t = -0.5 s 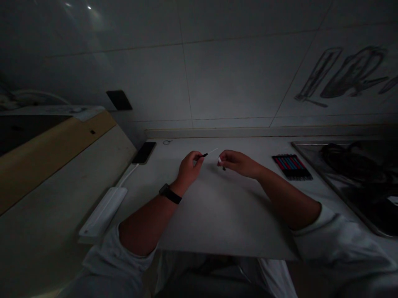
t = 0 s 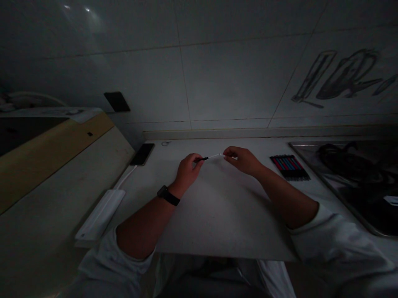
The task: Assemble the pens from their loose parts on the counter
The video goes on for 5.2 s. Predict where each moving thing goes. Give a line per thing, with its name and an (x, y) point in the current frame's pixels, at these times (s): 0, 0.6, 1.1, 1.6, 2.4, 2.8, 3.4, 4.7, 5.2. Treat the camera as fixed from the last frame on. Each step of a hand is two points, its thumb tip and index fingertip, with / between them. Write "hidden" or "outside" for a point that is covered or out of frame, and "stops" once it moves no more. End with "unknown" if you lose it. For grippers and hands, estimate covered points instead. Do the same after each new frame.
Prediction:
black pen grip section with refill: (204, 159) (209, 163) (209, 165) (209, 165) (209, 163) (210, 164) (208, 164) (210, 165) (233, 161)
white pen barrel with black clip: (226, 156) (220, 163) (219, 164) (217, 163) (218, 162) (218, 163) (217, 163) (221, 156) (236, 148)
left hand: (202, 162)/(202, 160) (207, 165)/(207, 164) (207, 165)/(208, 168) (206, 163)/(207, 169) (205, 163)/(207, 165) (206, 163)/(207, 163) (208, 168)/(207, 163) (209, 167)/(209, 167) (212, 172)/(214, 163)
right hand: (226, 158)/(224, 157) (220, 165)/(219, 164) (221, 164)/(217, 164) (219, 163)/(216, 164) (220, 163)/(217, 162) (220, 163)/(217, 163) (219, 164)/(217, 163) (220, 155)/(220, 155) (237, 141)/(241, 134)

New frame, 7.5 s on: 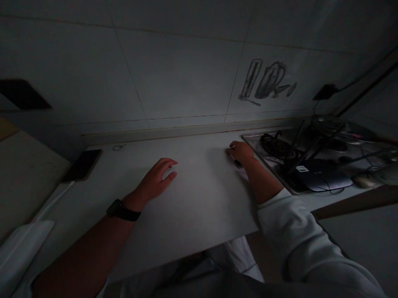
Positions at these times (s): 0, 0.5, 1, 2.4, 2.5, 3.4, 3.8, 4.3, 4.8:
left hand: (174, 173)/(177, 164) (175, 174)/(177, 165) (175, 173)/(177, 165) (179, 183)/(180, 178) (179, 183)/(180, 178) (179, 182)/(181, 178) (179, 183)/(181, 177) (179, 183)/(180, 177) (177, 178)/(180, 172)
right hand: (227, 150)/(231, 147) (229, 152)/(228, 149) (229, 151)/(228, 148) (187, 178)/(183, 175) (187, 178)/(183, 175) (187, 177)/(184, 175) (186, 177)/(184, 175) (186, 177)/(184, 174) (188, 167)/(183, 161)

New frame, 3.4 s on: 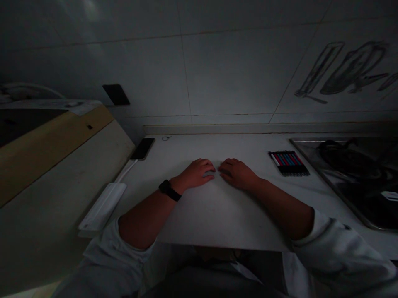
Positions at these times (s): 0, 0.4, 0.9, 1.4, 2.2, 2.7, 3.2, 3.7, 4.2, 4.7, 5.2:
bunch of red and blue pens: (290, 163) (290, 163) (290, 163) (290, 163) (290, 163) (284, 163) (253, 165) (238, 167) (229, 169) (226, 169) (226, 171)
left hand: (214, 177)/(216, 173) (214, 178)/(216, 173) (213, 178)/(215, 173) (213, 173)/(216, 168) (212, 172)/(215, 168) (213, 174)/(215, 170) (212, 174)/(215, 170) (218, 170)/(217, 164) (217, 168)/(213, 165) stops
right hand: (222, 174)/(219, 171) (221, 174)/(219, 171) (221, 174)/(218, 170) (225, 164)/(220, 158) (275, 157)/(294, 156) (272, 164)/(280, 157) (246, 170)/(246, 163) (228, 171)/(225, 164) (217, 171)/(215, 162) (218, 172)/(217, 167) (219, 171)/(220, 168)

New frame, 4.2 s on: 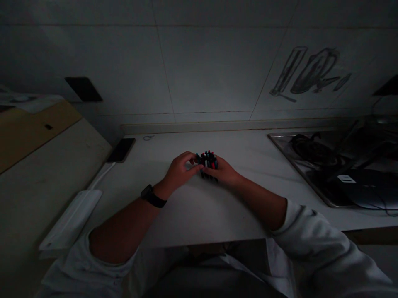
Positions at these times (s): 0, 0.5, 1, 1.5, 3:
bunch of red and blue pens: (209, 165) (207, 165) (207, 167) (206, 173) (205, 175)
right hand: (202, 169)/(200, 159) (203, 170)/(203, 164) (204, 168)/(205, 166) (206, 175)/(207, 170) (209, 166)/(210, 161)

